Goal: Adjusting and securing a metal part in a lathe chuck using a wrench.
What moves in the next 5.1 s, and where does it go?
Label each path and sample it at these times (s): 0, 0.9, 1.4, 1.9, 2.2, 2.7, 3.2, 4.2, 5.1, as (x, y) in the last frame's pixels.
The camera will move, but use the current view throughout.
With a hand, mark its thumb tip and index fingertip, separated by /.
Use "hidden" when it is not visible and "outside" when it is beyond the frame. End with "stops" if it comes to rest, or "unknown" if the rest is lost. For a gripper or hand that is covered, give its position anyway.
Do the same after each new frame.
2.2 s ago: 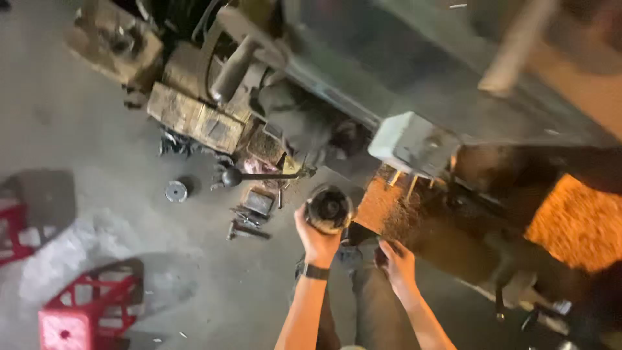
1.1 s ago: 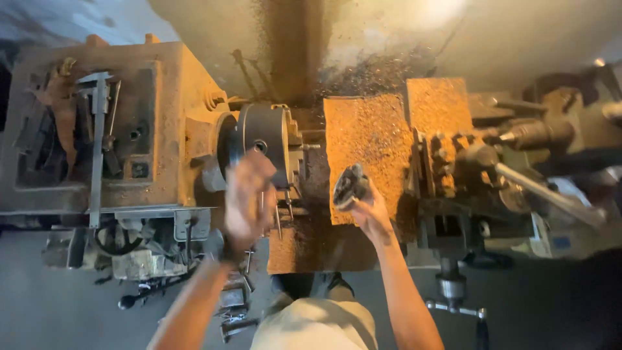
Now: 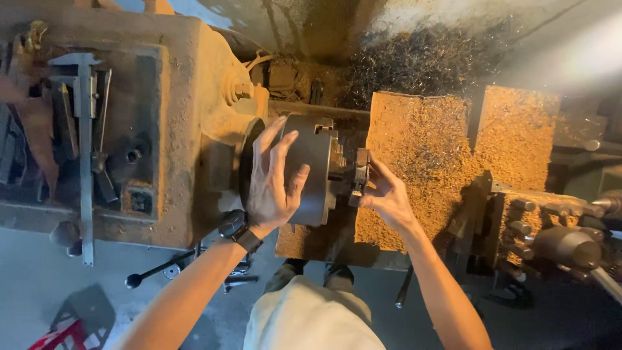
round metal clutch-like part: (360, 178) (364, 177) (362, 175) (361, 170) (361, 168) (362, 197) (372, 191) stops
T-handle chuck wrench: (291, 213) (291, 213) (291, 213) (312, 230) (326, 241) (350, 261) (408, 198) (391, 189) (385, 187)
left hand: (305, 164)/(293, 130) (357, 214)/(367, 162) (355, 215)/(365, 158) (354, 207)/(362, 154) (354, 204)/(363, 150) (358, 221)/(369, 169) (363, 219)/(372, 163) (364, 219)/(375, 165) (364, 219)/(379, 164)
right hand: (359, 202)/(367, 151) (363, 198)/(368, 148) (354, 200)/(364, 151) (306, 198)/(305, 199) (294, 203)/(299, 201) (356, 268)/(362, 276) (425, 197)/(426, 205) (416, 185)/(420, 196) (409, 183)/(413, 196)

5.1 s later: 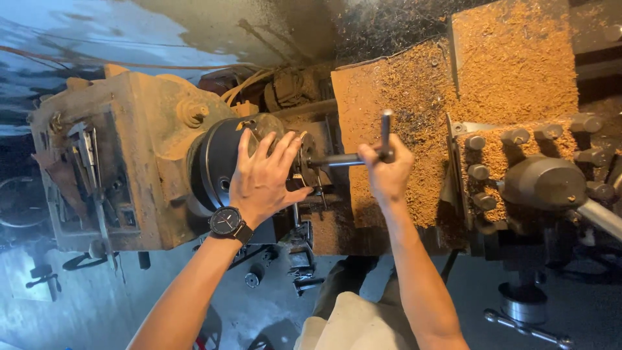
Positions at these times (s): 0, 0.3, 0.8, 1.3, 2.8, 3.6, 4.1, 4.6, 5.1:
T-handle chuck wrench: (365, 158) (372, 164) (367, 150) (378, 167) (348, 244) hidden hidden hidden hidden
left hand: (309, 191)/(297, 135) (308, 194)/(297, 135) (309, 192)/(299, 139) (308, 192)/(298, 139) (309, 193)/(297, 136) (302, 182)/(275, 127) (226, 160)/(202, 127) (243, 161)/(213, 129) (240, 161)/(220, 137)
right hand: (363, 146)/(372, 158) (367, 152)/(377, 159) (368, 139)/(378, 151) (378, 155)/(384, 165) (341, 245)/(346, 235) (318, 223)/(318, 217) (295, 190)/(306, 123) (298, 189)/(306, 126) (302, 191)/(306, 127)

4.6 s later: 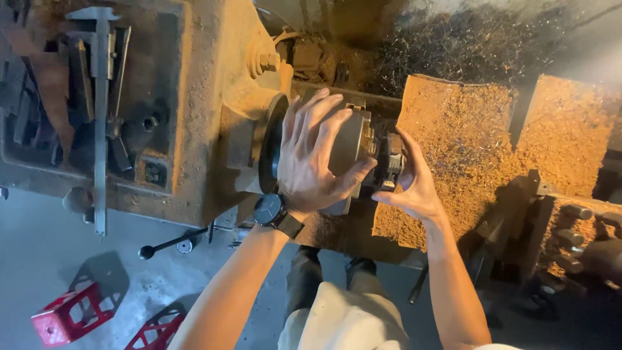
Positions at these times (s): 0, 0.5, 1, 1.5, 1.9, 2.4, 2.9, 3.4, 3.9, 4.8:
round metal clutch-like part: (391, 162) (390, 161) (429, 169) (406, 162) (393, 162) (394, 161) (392, 164) stops
left hand: (374, 161)/(346, 108) (371, 160)/(346, 120) (375, 162)/(350, 125) (379, 162)/(354, 124) (376, 162)/(353, 122) (374, 163)/(352, 126) (375, 160)/(352, 127) (370, 156)/(352, 127) (324, 138)/(320, 109) (323, 138)/(325, 111)
right hand: (376, 196)/(397, 129) (377, 199)/(394, 130) (419, 195)/(437, 139) (394, 190)/(414, 129) (397, 193)/(392, 142) (390, 195)/(400, 134) (410, 166)/(392, 141) (411, 179)/(403, 131) (388, 198)/(393, 140) (390, 197)/(391, 143)

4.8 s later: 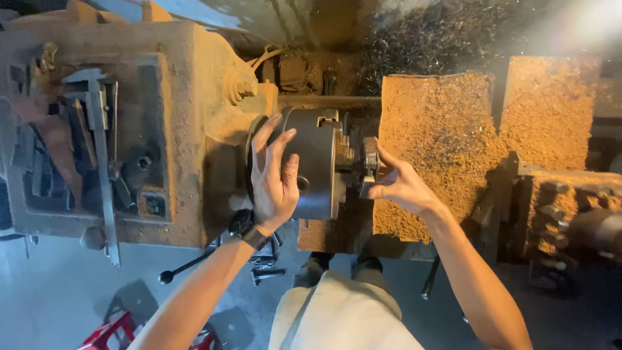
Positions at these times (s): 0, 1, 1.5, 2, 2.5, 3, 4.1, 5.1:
T-handle chuck wrench: hidden hidden hidden (364, 273) (430, 194) (444, 171) (439, 173) (421, 176)
left hand: (294, 154)/(291, 130) (285, 154)/(286, 144) (279, 156)/(284, 147) (348, 193)/(349, 161) (376, 207)/(384, 148) (374, 205)/(383, 144) (379, 203)/(382, 148) (381, 203)/(385, 147)
right hand: (371, 197)/(369, 146) (317, 205)/(320, 200) (298, 196)/(302, 191) (363, 277)/(367, 272) (437, 186)/(435, 189) (451, 162)/(448, 169) (443, 163)/(445, 170) (423, 165)/(426, 172)

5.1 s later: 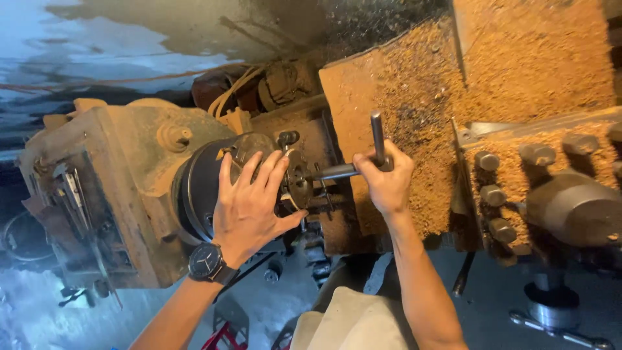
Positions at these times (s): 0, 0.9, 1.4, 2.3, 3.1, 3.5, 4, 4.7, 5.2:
T-handle chuck wrench: (360, 168) (361, 168) (371, 172) (364, 187) (376, 168) (362, 179) (365, 160) (372, 168) (363, 168)
right hand: (358, 156)/(364, 162) (360, 153)/(367, 161) (372, 158)/(377, 165) (362, 175)/(370, 181) (375, 153)/(381, 160) (360, 166)/(368, 174) (365, 145)/(374, 154) (376, 153)/(381, 159) (362, 156)/(371, 165)

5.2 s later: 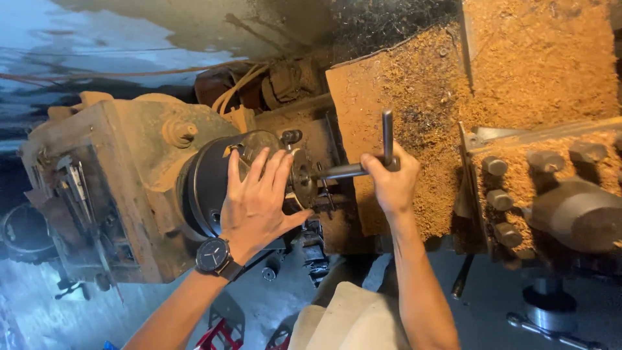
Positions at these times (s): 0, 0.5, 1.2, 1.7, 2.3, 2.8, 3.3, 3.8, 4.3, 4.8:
T-handle chuck wrench: (367, 168) (375, 173) (379, 178) (357, 158) (375, 185) (369, 159) (382, 184) (363, 166) (383, 186) (362, 161)
right hand: (367, 156)/(375, 165) (376, 159)/(383, 165) (381, 163)/(387, 169) (354, 145)/(366, 154) (376, 172)/(378, 177) (366, 146)/(374, 154) (390, 170)/(392, 178) (363, 149)/(373, 161) (386, 172)/(391, 179) (363, 147)/(371, 155)

